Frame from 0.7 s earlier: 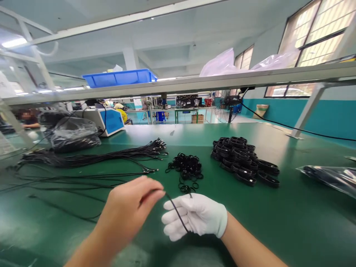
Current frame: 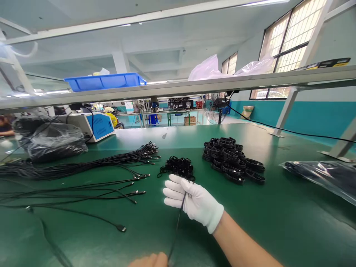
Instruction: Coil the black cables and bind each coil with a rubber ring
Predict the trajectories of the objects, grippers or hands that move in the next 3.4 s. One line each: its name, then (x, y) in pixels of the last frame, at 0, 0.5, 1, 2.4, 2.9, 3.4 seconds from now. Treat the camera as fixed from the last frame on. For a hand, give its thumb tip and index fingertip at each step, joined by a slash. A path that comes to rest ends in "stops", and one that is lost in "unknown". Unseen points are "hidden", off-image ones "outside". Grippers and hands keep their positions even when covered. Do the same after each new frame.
black cable: (179, 219) (172, 227) (172, 218) (160, 245) (170, 218) (157, 250)
right hand: (181, 181)/(173, 181) (171, 241)/(146, 238) (167, 211)/(160, 207) (160, 265)/(152, 265) (166, 199)/(161, 193) (149, 260)/(139, 264)

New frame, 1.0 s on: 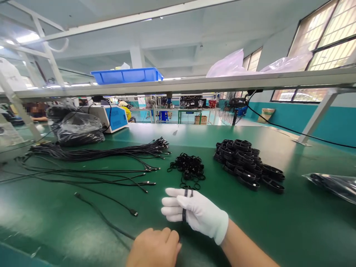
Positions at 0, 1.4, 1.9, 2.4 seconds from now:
black cable: (185, 209) (173, 230) (182, 208) (170, 234)
left hand: (169, 235)/(169, 244) (166, 221)/(167, 229) (163, 223)/(167, 230) (165, 235)/(160, 227)
right hand: (181, 201)/(174, 197) (174, 247)/(165, 246) (180, 191)/(173, 185) (164, 241)/(153, 244)

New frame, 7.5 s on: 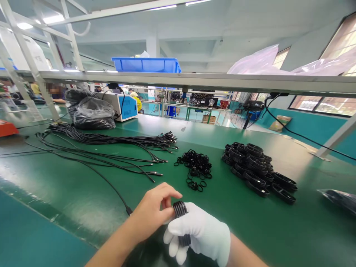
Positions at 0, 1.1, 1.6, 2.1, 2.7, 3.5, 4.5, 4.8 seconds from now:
black cable: (181, 220) (187, 215) (188, 213) (189, 213) (189, 214) (187, 218) (196, 201) (196, 198)
black rubber ring: hidden (186, 183) (179, 180) (167, 188) hidden hidden (175, 197) (188, 201)
black rubber ring: hidden (187, 183) (180, 182) (172, 187) stops
left hand: (172, 207)/(181, 200) (177, 181)/(180, 182) (180, 175)/(178, 178) (166, 184)/(168, 186) (179, 206)/(188, 201) (179, 209)/(188, 209) (174, 197)/(171, 203) (186, 201)/(182, 212)
right hand: (173, 231)/(170, 234) (179, 239)/(174, 221) (184, 233)/(176, 217) (181, 224)/(175, 211) (179, 226)/(175, 224) (178, 234)/(176, 234) (183, 204)/(185, 196) (190, 204)/(192, 199)

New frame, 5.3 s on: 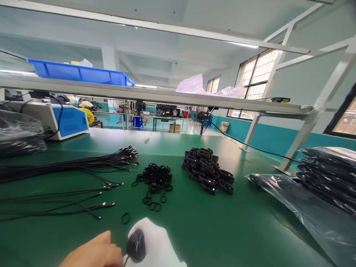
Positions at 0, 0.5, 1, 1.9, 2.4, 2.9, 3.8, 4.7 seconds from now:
black cable: (136, 245) (136, 257) (142, 243) (148, 243) (142, 249) (131, 260) outside (129, 255)
black rubber ring: (132, 253) (130, 265) (130, 255) (135, 255) hidden hidden hidden hidden
right hand: (130, 261)/(131, 241) outside/(136, 223) outside/(130, 233) outside/(132, 246) outside/(121, 247) (138, 228)/outside (118, 262)/(121, 261) outside/(118, 254)

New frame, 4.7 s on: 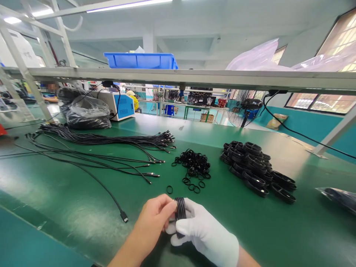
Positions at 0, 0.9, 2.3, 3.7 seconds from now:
black cable: (180, 214) (177, 217) (188, 213) (180, 221)
black rubber ring: hidden hidden (187, 210) (180, 220)
left hand: (176, 205)/(176, 211) (167, 204)/(178, 205) (170, 197)/(175, 191) (162, 185)/(166, 188)
right hand: (176, 230)/(172, 210) (173, 238)/(167, 211) (197, 216)/(173, 206) (192, 211)/(187, 195)

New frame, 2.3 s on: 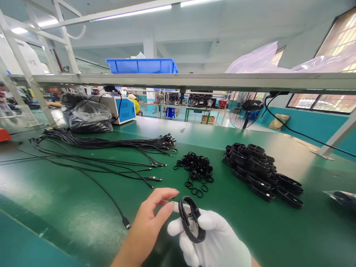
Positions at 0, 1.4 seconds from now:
black cable: (191, 220) (184, 227)
black rubber ring: (191, 216) (183, 226)
left hand: (172, 202)/(178, 196) (164, 190)/(168, 193)
right hand: (201, 222)/(177, 212) (196, 217)/(190, 200)

